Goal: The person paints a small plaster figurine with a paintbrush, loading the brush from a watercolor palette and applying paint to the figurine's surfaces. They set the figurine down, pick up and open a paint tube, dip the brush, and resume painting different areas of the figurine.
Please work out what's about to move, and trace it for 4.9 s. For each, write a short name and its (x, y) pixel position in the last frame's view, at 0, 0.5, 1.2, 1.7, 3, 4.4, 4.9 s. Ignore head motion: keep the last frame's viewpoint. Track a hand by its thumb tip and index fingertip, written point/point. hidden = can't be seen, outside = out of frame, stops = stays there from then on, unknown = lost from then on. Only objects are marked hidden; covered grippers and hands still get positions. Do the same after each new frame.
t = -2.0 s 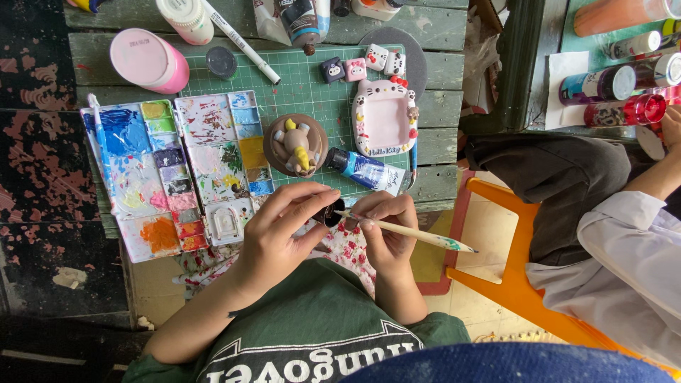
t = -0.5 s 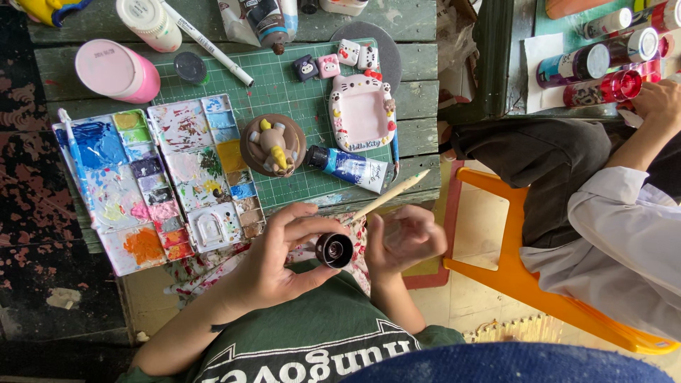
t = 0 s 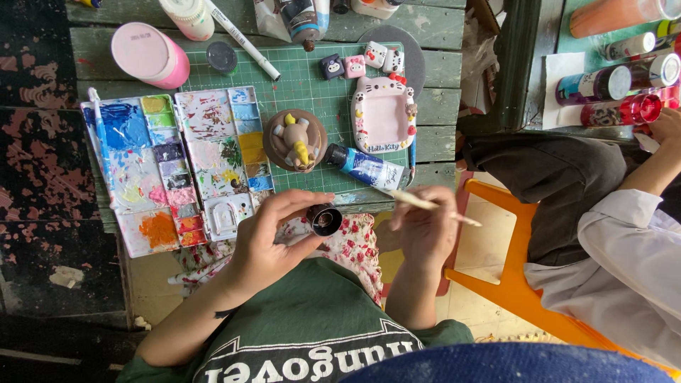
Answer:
cream double-ended paintbrush: (428, 205) (420, 250) (417, 248) (413, 206) (435, 213) outside outside
small black paint cap: (325, 220) (335, 220) (336, 221) (317, 211) (319, 192) stops
painted plaster figurine: (295, 140) (295, 140) (295, 140) (295, 140) (307, 150) (329, 344) (326, 349)
left hand: (325, 234)/(310, 194) (334, 233)/(329, 206) (335, 234)/(333, 208) (325, 225)/(313, 198) (285, 176)/(329, 111) (354, 347)/(302, 330) (355, 352)/(295, 336)
right hand: (440, 208)/(427, 201) (378, 235)/(386, 225) (371, 229)/(380, 222) (413, 204)/(399, 205) (427, 213)/(423, 204) (393, 363)/(401, 339) (397, 370)/(401, 348)

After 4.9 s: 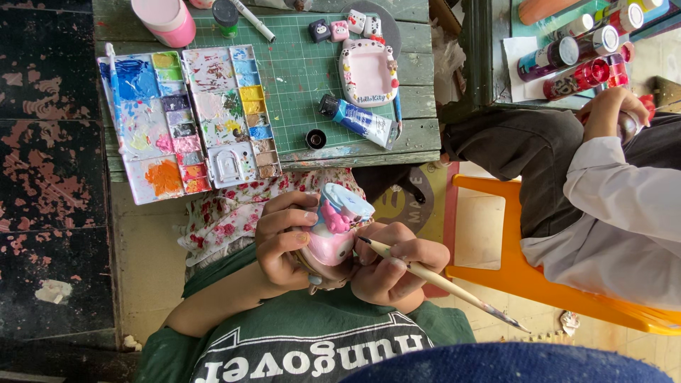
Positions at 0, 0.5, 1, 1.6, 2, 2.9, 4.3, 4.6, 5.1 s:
cream double-ended paintbrush: (438, 281) (444, 276) (441, 282) (435, 281) (444, 264) (440, 256) (439, 253) stops
left hand: (360, 268)/(302, 237) (359, 270)/(299, 232) (363, 262)/(300, 236) (359, 264)/(298, 229) (359, 258)/(298, 199) (367, 266)/(304, 221) (364, 271)/(307, 227) stops
right hand: (402, 262)/(404, 248) (412, 259)/(411, 248) (396, 266)/(400, 251) (393, 261)/(399, 247) (420, 252)/(417, 239) (392, 232)/(398, 224) (387, 230)/(395, 222) stops

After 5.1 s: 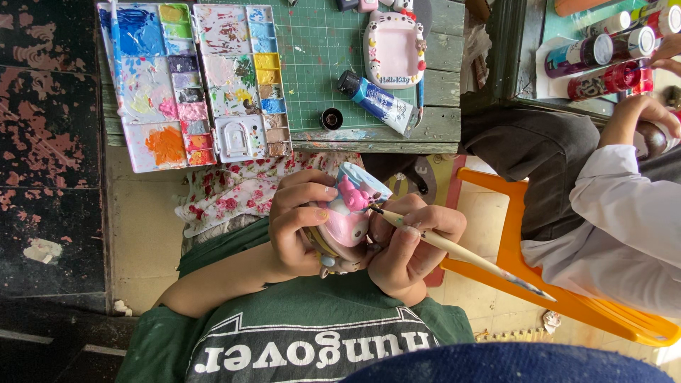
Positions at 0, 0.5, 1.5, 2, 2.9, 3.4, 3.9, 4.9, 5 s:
cream double-ended paintbrush: (460, 252) (459, 252) (462, 240) (454, 267) (454, 257) (454, 256) (454, 257) (468, 262) (485, 253)
painted plaster figurine: (345, 218) (345, 217) (343, 205) (346, 210) (347, 215) (347, 215) (347, 215) (343, 208) (335, 204)
left hand: (373, 265)/(323, 214) (374, 262)/(322, 214) (371, 239)/(314, 182) (371, 258)/(321, 203) (377, 254)/(329, 210) (377, 254)/(329, 210) (378, 254)/(328, 209) (374, 245)/(317, 196) (368, 235)/(309, 187)
right hand: (407, 223)/(414, 217) (406, 223)/(413, 217) (434, 220)/(429, 211) (404, 233)/(413, 224) (400, 222)/(412, 216) (398, 223)/(411, 216) (398, 223)/(411, 216) (446, 238)/(440, 226) (463, 226)/(453, 218)

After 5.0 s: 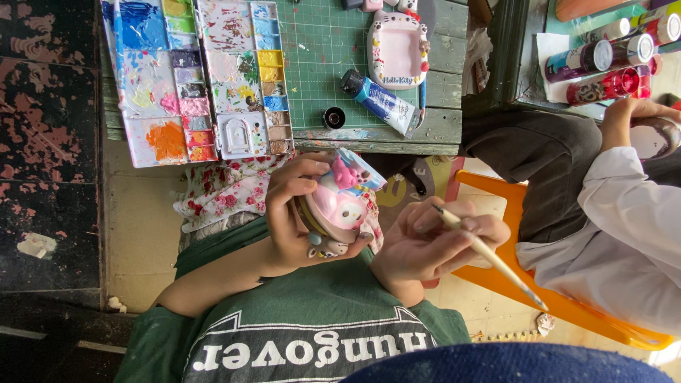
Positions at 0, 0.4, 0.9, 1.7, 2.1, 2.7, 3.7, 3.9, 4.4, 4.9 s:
cream double-ended paintbrush: (486, 254) (408, 126) (396, 116) (379, 117) (363, 112) (410, 125) (449, 258) (449, 258) (449, 247) (449, 242)
painted plaster figurine: (337, 203) (291, 178) (275, 170) (213, 157) (224, 160) (246, 153) (338, 221) (338, 221) stops
left hand: (369, 234)/(312, 186) (321, 206)/(260, 138) (295, 206)/(257, 136) (233, 185)/(182, 125) (244, 185)/(192, 123) (272, 176)/(217, 123) (364, 269)/(310, 210) (365, 270)/(314, 209) (367, 261)/(314, 206) (369, 258)/(315, 202)
right hand: (465, 227)/(455, 219) (376, 112)/(376, 110) (366, 94)/(364, 98) (346, 100)/(347, 104) (335, 100)/(341, 105) (400, 120)/(386, 121) (385, 232)/(403, 219) (386, 228)/(403, 219) (386, 219)/(401, 209) (386, 215)/(398, 204)

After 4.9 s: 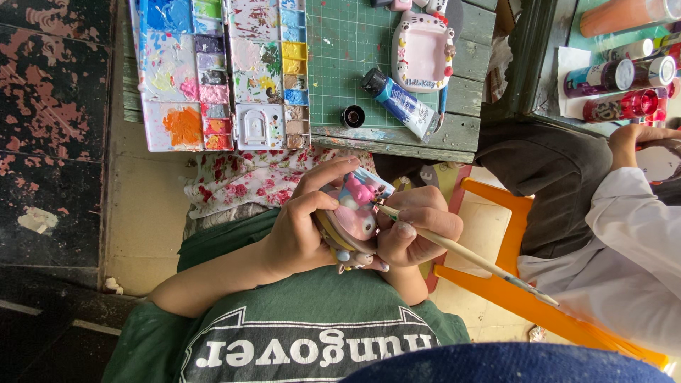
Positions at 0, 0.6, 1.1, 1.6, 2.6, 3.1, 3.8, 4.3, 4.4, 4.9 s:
cream double-ended paintbrush: (465, 253) (465, 253) (467, 255) (467, 255) (467, 256) (468, 254) (496, 238) (468, 249) stops
painted plaster figurine: (351, 217) (351, 217) (351, 218) (352, 218) (352, 218) (351, 219) (339, 208) (344, 221) stops
left hand: (379, 262)/(332, 202) (378, 264)/(331, 203) (378, 258)/(333, 203) (378, 259)/(334, 202) (379, 262)/(334, 202) (375, 266)/(333, 200) (357, 248)/(335, 173) (368, 260)/(344, 194) (370, 261)/(346, 195) (371, 264)/(349, 198)
right hand: (402, 220)/(415, 210) (402, 221)/(414, 210) (405, 223)/(416, 210) (403, 223)/(415, 211) (403, 223)/(416, 212) (414, 226)/(422, 212) (460, 218)/(451, 207) (412, 223)/(418, 208) stops

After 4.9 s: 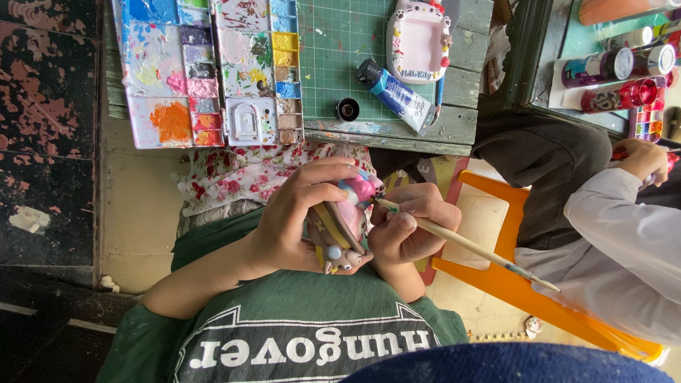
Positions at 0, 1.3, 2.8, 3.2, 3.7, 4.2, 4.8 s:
cream double-ended paintbrush: (465, 244) (466, 244) (463, 251) (462, 250) (467, 245) (485, 218) (457, 200)
painted plaster figurine: (342, 219) (343, 220) (344, 220) (344, 220) (344, 218) (308, 183) (284, 152)
left hand: (367, 261)/(343, 195) (368, 262)/(343, 195) (369, 262)/(343, 194) (369, 261)/(344, 194) (367, 259)/(343, 190) (314, 212)/(324, 144) (276, 186)/(329, 120)
right hand: (405, 217)/(413, 203) (412, 218)/(416, 204) (406, 220)/(413, 208) (405, 220)/(412, 208) (424, 222)/(420, 207) (465, 202)/(458, 191) (422, 174)/(429, 173)

